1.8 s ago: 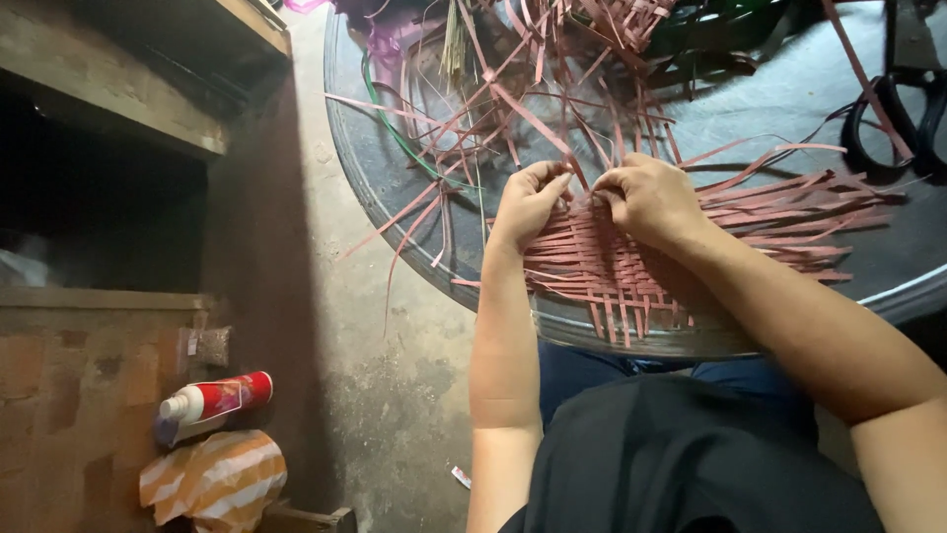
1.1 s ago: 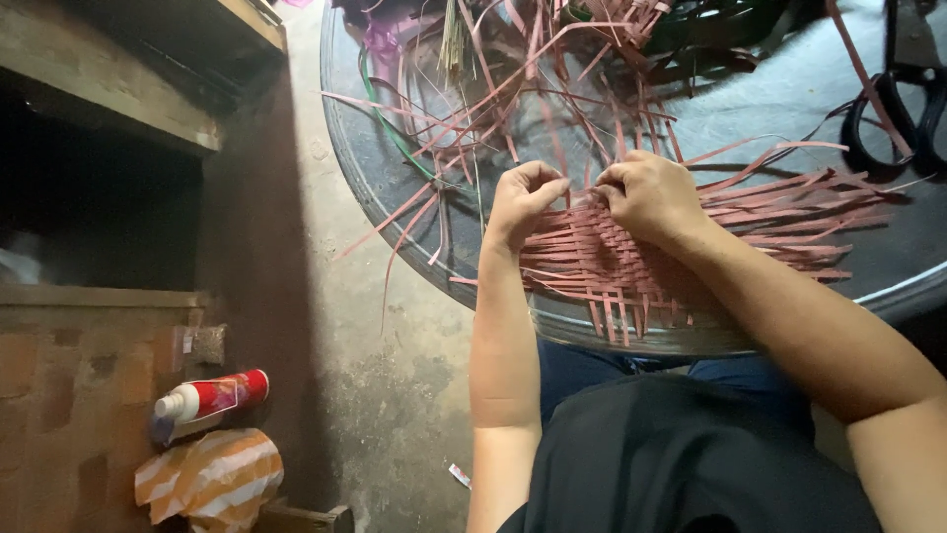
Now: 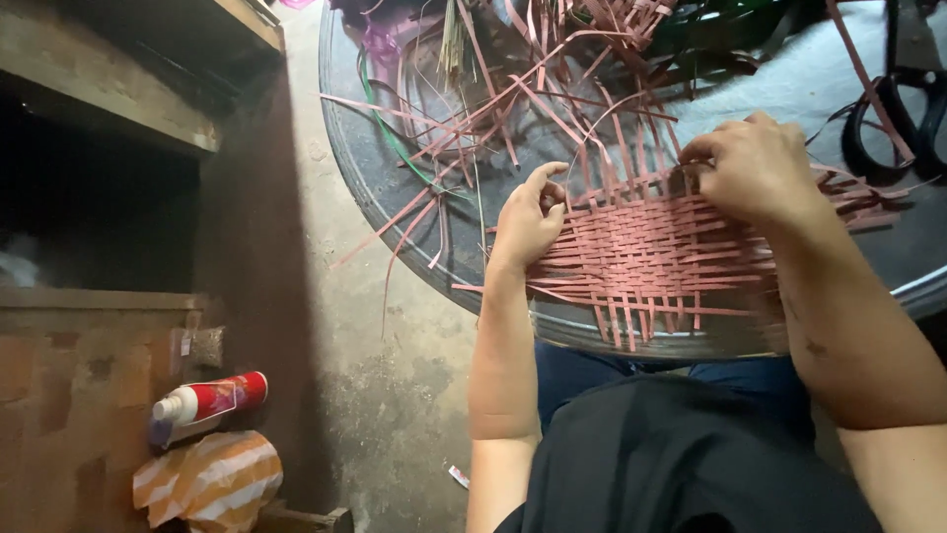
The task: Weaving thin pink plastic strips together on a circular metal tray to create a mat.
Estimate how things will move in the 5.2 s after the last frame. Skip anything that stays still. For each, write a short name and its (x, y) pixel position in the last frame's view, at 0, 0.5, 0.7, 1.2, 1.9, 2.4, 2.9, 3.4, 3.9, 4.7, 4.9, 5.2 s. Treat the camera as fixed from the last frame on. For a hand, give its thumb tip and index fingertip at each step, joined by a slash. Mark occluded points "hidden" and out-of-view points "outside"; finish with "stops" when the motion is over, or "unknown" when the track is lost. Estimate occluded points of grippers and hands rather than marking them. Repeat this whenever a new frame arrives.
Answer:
thin pink plastic strip: (675, 172) (663, 181) (670, 178) (683, 181) (663, 189) (683, 186) (680, 183) (661, 189) (665, 187) stops
right hand: (700, 166)/(684, 160) (675, 171)/(660, 173) (677, 170)/(673, 163) (697, 170)/(693, 174) (673, 185)/(674, 183) (703, 181)/(696, 180) (694, 176)/(699, 174) (667, 182)/(675, 183) (675, 179)/(677, 179) (675, 180)/(669, 172) (660, 177)/(652, 165) (673, 520)/(667, 509)

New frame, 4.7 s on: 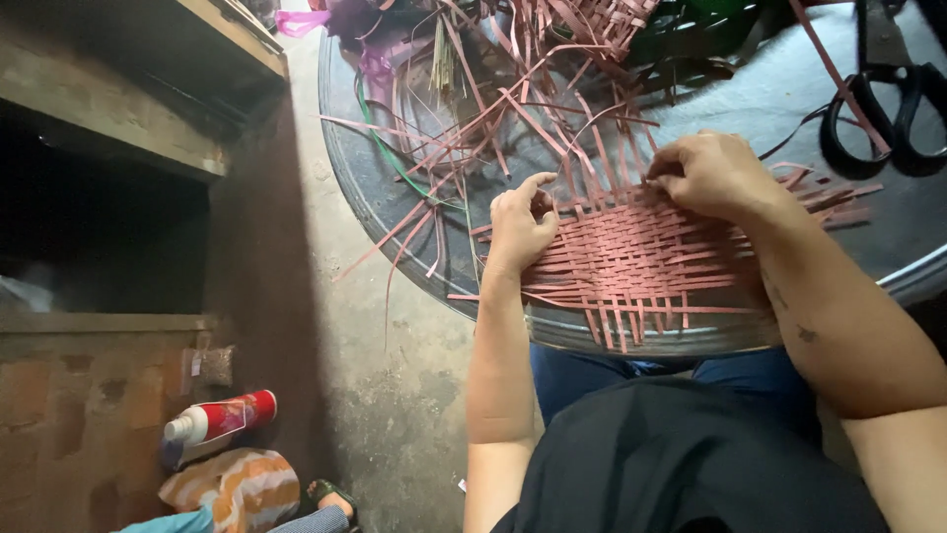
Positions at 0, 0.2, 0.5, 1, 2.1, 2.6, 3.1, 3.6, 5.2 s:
thin pink plastic strip: (645, 185) (646, 183) (646, 183) (646, 183) (646, 183) (630, 185) (630, 190) (616, 191) hidden
left hand: (547, 215)/(554, 180) (548, 220)/(555, 181) (548, 217)/(553, 177) (546, 215)/(552, 179) (548, 213)/(554, 178) (594, 232)/(586, 209) (615, 259)/(595, 220) (610, 259)/(590, 215) (618, 237)/(598, 205)
right hand: (660, 182)/(654, 174) (644, 179)/(637, 168) (662, 512)/(656, 501) outside (639, 266)/(649, 218) (613, 251)/(631, 185) (649, 216)/(638, 181) (616, 238)/(617, 188) (644, 221)/(629, 193)

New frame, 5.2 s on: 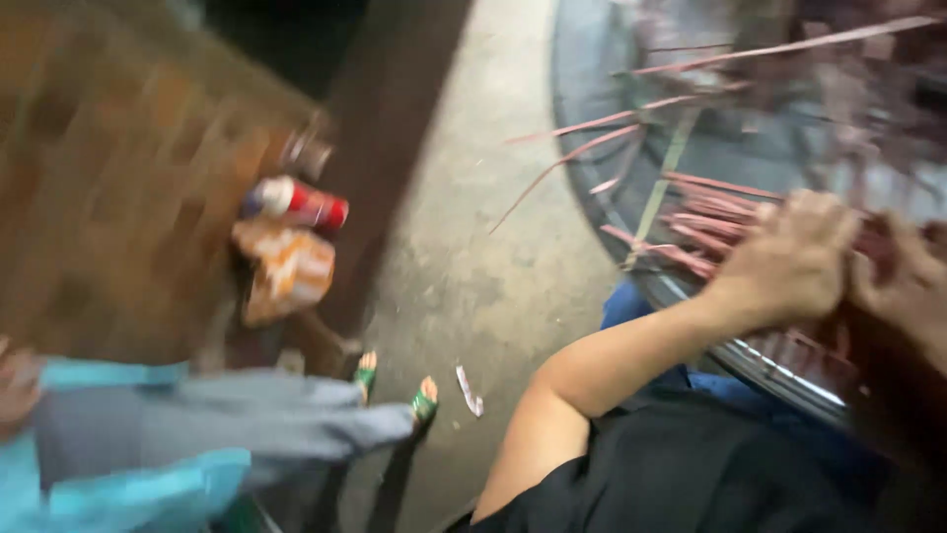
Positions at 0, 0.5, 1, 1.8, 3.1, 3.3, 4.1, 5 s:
pink woven mat: (855, 274) (861, 267) (866, 260) (841, 279) (842, 282) (844, 281) (843, 291) (842, 294)

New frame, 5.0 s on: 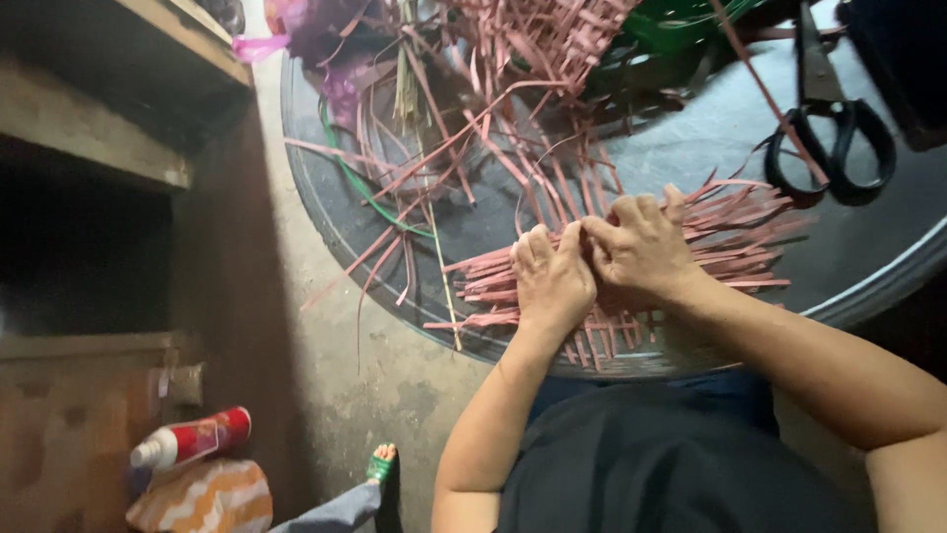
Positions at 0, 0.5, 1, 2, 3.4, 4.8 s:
pink woven mat: (601, 278) (592, 275) (592, 279) (593, 256) (581, 261) (617, 239)
thin pink plastic strip: (400, 225) (400, 225) (400, 225) (433, 187) (651, 220) (661, 286)
left hand: (582, 257)/(575, 229) (580, 258)/(563, 230) (577, 257)/(561, 229) (472, 173)/(467, 167) (647, 324)/(638, 326) (602, 242)/(602, 234)
right hand: (598, 244)/(597, 232) (591, 243)/(590, 221) (586, 238)/(590, 220) (606, 213)/(610, 179) (645, 186)/(623, 156) (664, 304)/(642, 280)

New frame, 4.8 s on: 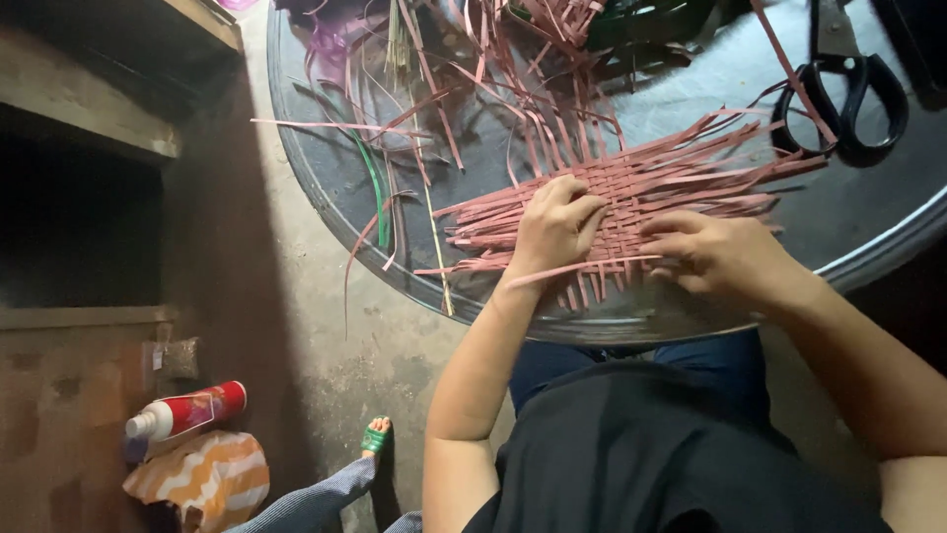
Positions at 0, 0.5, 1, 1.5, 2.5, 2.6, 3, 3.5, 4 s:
pink woven mat: (618, 207) (617, 212) (620, 211) (618, 212) (620, 209) (622, 213) (628, 211) (639, 207) (642, 208)
thin pink plastic strip: (661, 256) (661, 252) (661, 255) (647, 255) (653, 251) (652, 249) (656, 233) (731, 69) (788, 112)
left hand: (603, 210)/(603, 202) (589, 285)/(605, 254) (588, 277)/(602, 254) (599, 268)/(598, 249) (581, 251)/(609, 219) (610, 205)/(622, 187) (614, 160)/(613, 147) (618, 167)/(625, 134) (622, 163)/(618, 138)
right hand: (664, 275)/(643, 250) (672, 262)/(658, 250) (664, 263)/(661, 254) (655, 268)/(641, 254) (647, 264)/(640, 255) (646, 262)/(640, 256) (648, 268)/(644, 241) (771, 80)/(731, 62) (718, 116)/(722, 118)

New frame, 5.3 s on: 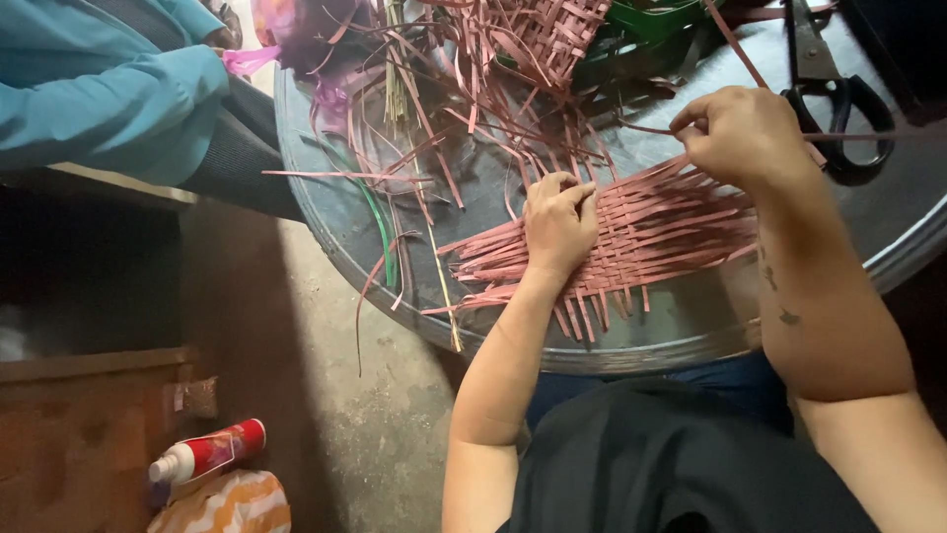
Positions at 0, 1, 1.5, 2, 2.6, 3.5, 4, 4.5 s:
thin pink plastic strip: (755, 135) (767, 160) (757, 170) (771, 169) (780, 166) (773, 159) (757, 181) (764, 189)
right hand: (699, 137)/(681, 128) (668, 156)/(654, 157) (636, 167)/(620, 169) (654, 169)/(632, 174) (663, 162)/(643, 170) (653, 165)/(639, 173) (628, 167)/(627, 169) (623, 170)/(622, 170)

